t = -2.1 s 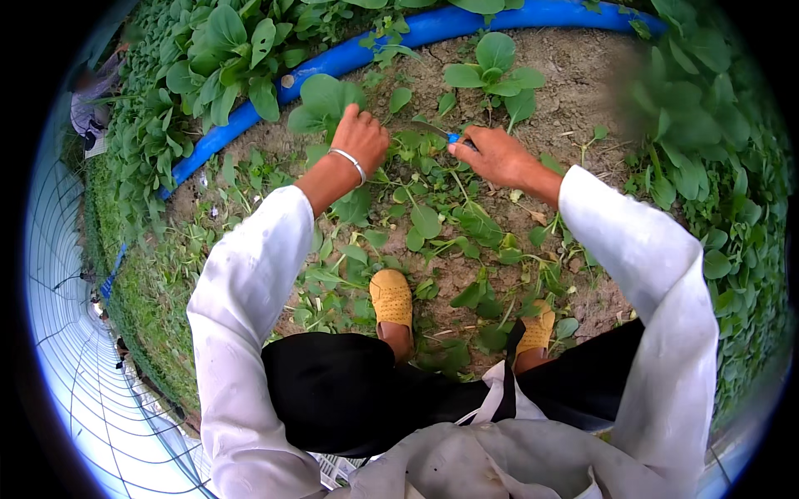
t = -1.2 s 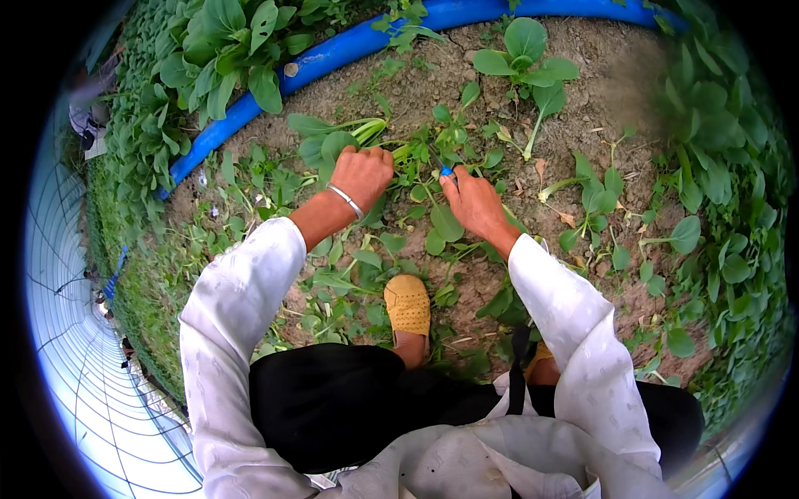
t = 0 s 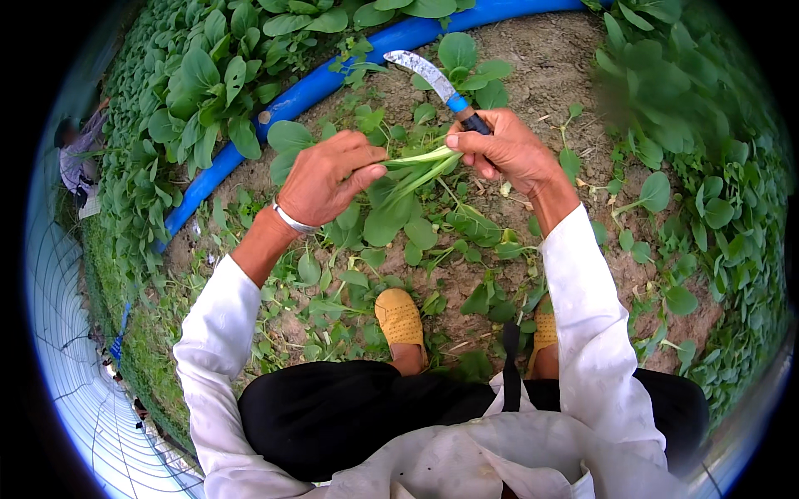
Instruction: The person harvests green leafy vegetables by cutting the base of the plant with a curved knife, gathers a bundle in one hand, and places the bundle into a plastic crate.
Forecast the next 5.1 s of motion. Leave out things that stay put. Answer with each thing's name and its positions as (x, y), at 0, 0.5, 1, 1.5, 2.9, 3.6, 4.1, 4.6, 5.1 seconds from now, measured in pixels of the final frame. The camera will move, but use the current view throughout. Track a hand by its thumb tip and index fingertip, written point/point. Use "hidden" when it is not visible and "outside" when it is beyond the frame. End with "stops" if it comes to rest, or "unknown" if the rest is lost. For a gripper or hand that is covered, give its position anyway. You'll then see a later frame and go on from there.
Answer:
curved knife with blue and black handle: (451, 96) (669, 38) (666, 4) (385, 156) (403, 113) (505, 99) (481, 122) (462, 126) (493, 123)
bundle of leafy greens: (402, 181) (584, 107) (525, 31) (327, 155) (296, 171) (448, 168) (418, 97) (414, 102) (391, 100)
left hand: (379, 171)/(379, 155) (397, 92)/(403, 73) (504, 85)/outside (329, 164)/(332, 147) (292, 164)/(303, 131) (466, 173)/(455, 156) (415, 103)/(422, 97) (421, 115)/(417, 104) (415, 77)/(413, 78)
right hand: (450, 139)/(458, 140) (651, 72)/(656, 81) outside (385, 163)/(403, 173) (394, 131)/(394, 143) (489, 119)/(473, 130) (479, 131)/(478, 145) (461, 133)/(454, 152) (480, 134)/(474, 147)

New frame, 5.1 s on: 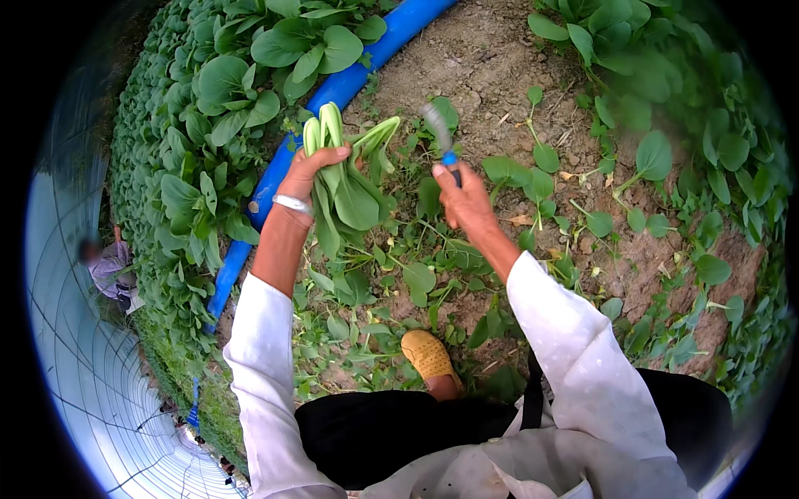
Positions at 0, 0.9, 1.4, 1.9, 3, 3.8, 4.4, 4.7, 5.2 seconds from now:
curved knife with blue and black handle: (447, 151) (513, 83) (697, 187) (656, 132) (588, 79) (657, 79) (596, 60) (583, 58) (572, 64)
bundle of leafy greens: (335, 177) (429, 197) (590, 166) (619, 86) (526, 53) (624, 106) (554, 35) (534, 37) (520, 37)
left hand: (345, 147)/(348, 144) (474, 205)/(471, 177) (585, 187)/(587, 166) (615, 99)/(619, 86) (509, 60)/(521, 48) (623, 120)/(653, 93) (556, 28)/(551, 24) (535, 32)/(533, 31) (518, 48)/(516, 34)
right hand: (436, 170)/(438, 182) (517, 170)/(534, 164) (681, 212)/(678, 214) (659, 140)/(643, 157) (590, 82)/(591, 97) (651, 105)/(638, 114) (597, 61)/(594, 81) (585, 66)/(584, 80) (574, 68)/(574, 86)

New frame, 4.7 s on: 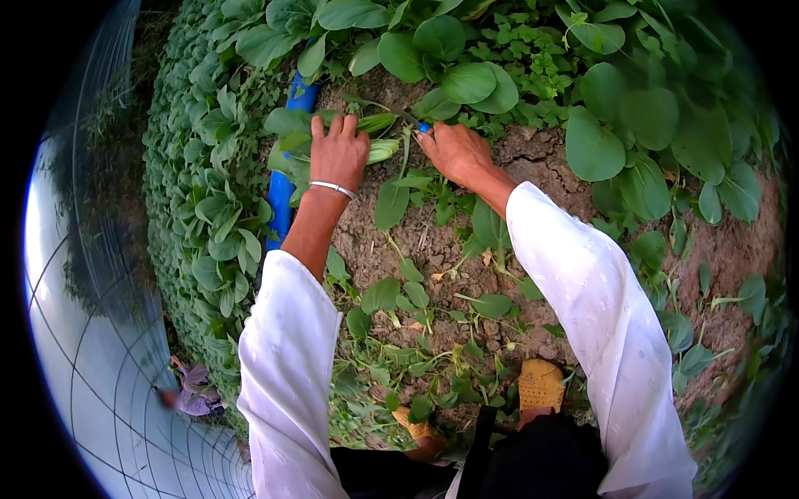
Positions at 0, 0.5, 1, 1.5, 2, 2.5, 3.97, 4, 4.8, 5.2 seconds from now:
curved knife with blue and black handle: (421, 126) (417, 138) (436, 88) (453, 139) (581, 102) (468, 99) (632, 128) (647, 137) (690, 248) (631, 174)
bundle of leafy greens: (360, 150) (345, 164) (317, 242) (412, 279) (471, 121) (403, 112) (418, 245) (428, 237) (611, 178) (550, 149)
left hand: (356, 145)/(356, 144) (348, 178)/(342, 163) (338, 241)/(339, 188) (455, 279)/(436, 221) (463, 133)/(472, 111) (394, 129)/(398, 108) (435, 266)/(427, 166) (458, 266)/(445, 160) (598, 185)/(619, 164) (536, 166)/(553, 135)
right hand: (423, 137)/(439, 145) (416, 146)/(435, 156) (421, 142)/(427, 141) (438, 199)/(439, 204) (556, 129)/(560, 144) (468, 108)/(481, 119) (598, 187)/(579, 175) (613, 188)/(601, 177) (672, 273)/(679, 276) (632, 190)/(631, 196)

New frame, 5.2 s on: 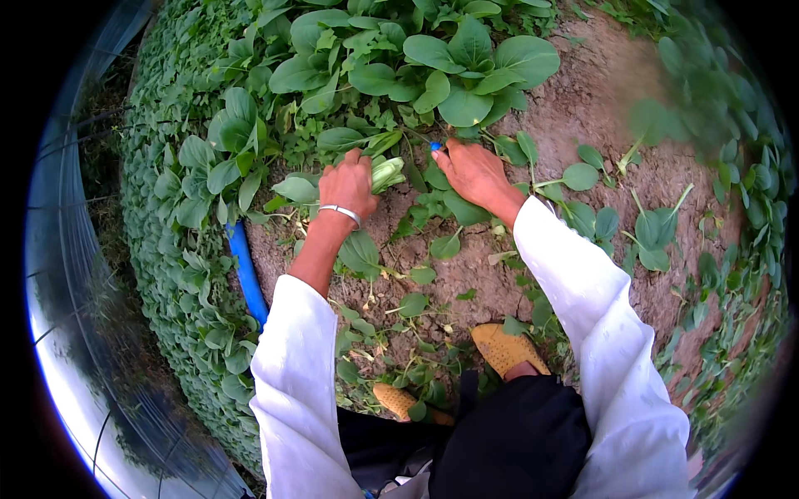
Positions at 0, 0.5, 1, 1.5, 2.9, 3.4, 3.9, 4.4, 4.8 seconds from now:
curved knife with blue and black handle: (433, 145) (430, 143) (462, 116) (489, 112) (489, 116) (480, 112) (542, 108) (530, 119) (521, 97)
bundle of leafy greens: (368, 177) (365, 177) (326, 245) (408, 238) (432, 122) (429, 124) (398, 184) (412, 249) (451, 216)
left hand: (367, 195)/(364, 167) (364, 193)/(363, 162) (334, 254)/(330, 198) (421, 248)/(402, 176) (425, 142)/(423, 80) (425, 147)/(424, 89) (401, 187)/(399, 124) (418, 279)/(398, 190) (482, 254)/(447, 152)
right hand: (437, 156)/(453, 157) (432, 152)/(448, 153) (442, 142)/(456, 140) (461, 162)/(470, 162) (490, 122)/(494, 140) (481, 112)/(480, 140) (520, 128)/(514, 139) (504, 162)/(501, 158) (498, 137)/(483, 146)

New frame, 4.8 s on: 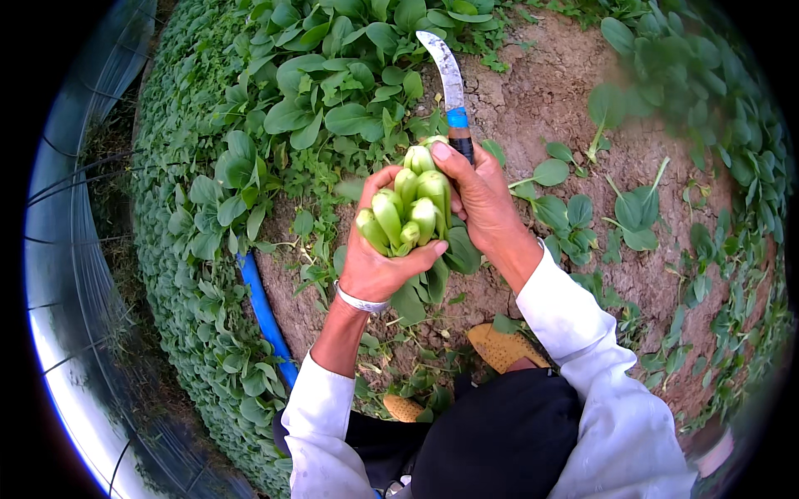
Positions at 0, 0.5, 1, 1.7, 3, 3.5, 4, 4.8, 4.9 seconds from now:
curved knife with blue and black handle: (456, 109) (435, 130) (422, 129) (386, 109) hidden hidden hidden outside outside
bundle of leafy greens: (412, 218) (386, 155) (376, 160) (367, 245) hidden hidden hidden outside outside
left hand: (444, 248)/(404, 167) (375, 169)/(384, 111) (367, 172)/(362, 147) (348, 261)/(360, 214) unknown
right hand: (437, 146)/(434, 156) (436, 140)/(450, 149) (423, 137)/(437, 147) (384, 143)/(381, 145) unknown

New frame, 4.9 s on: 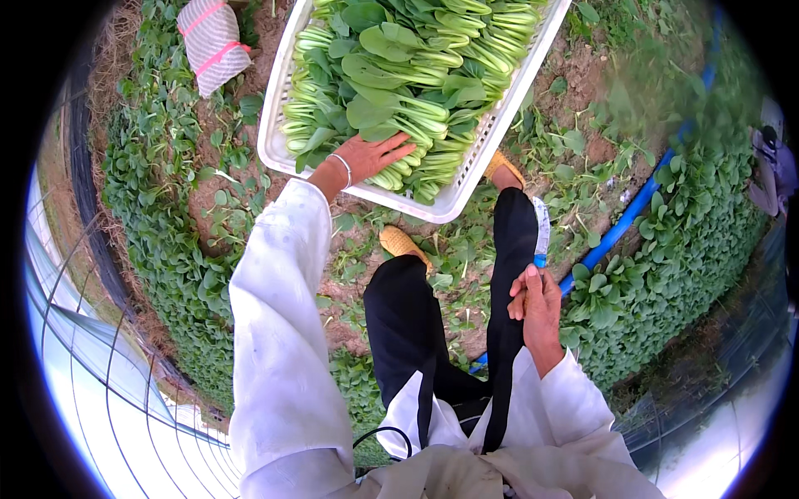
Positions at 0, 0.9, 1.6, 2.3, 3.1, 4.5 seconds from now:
curved knife with blue and black handle: (542, 252) (445, 167) (425, 167) (482, 170) (567, 326) (287, 394)
white plastic crate: (412, 87) (412, 87) (412, 87) (412, 87) (401, 83) (414, 26)
left hand: (376, 154)/(414, 142) (381, 166)/(420, 143) (383, 188)/(388, 184) (386, 182)/(389, 172) (381, 183)/(386, 174) (378, 93)/(363, 76)
right hand: (533, 268)/(522, 282) (416, 192)/(424, 193) (400, 187)/(402, 181) (460, 191)/(464, 193) (542, 328)/(543, 335) (278, 388)/(276, 389)

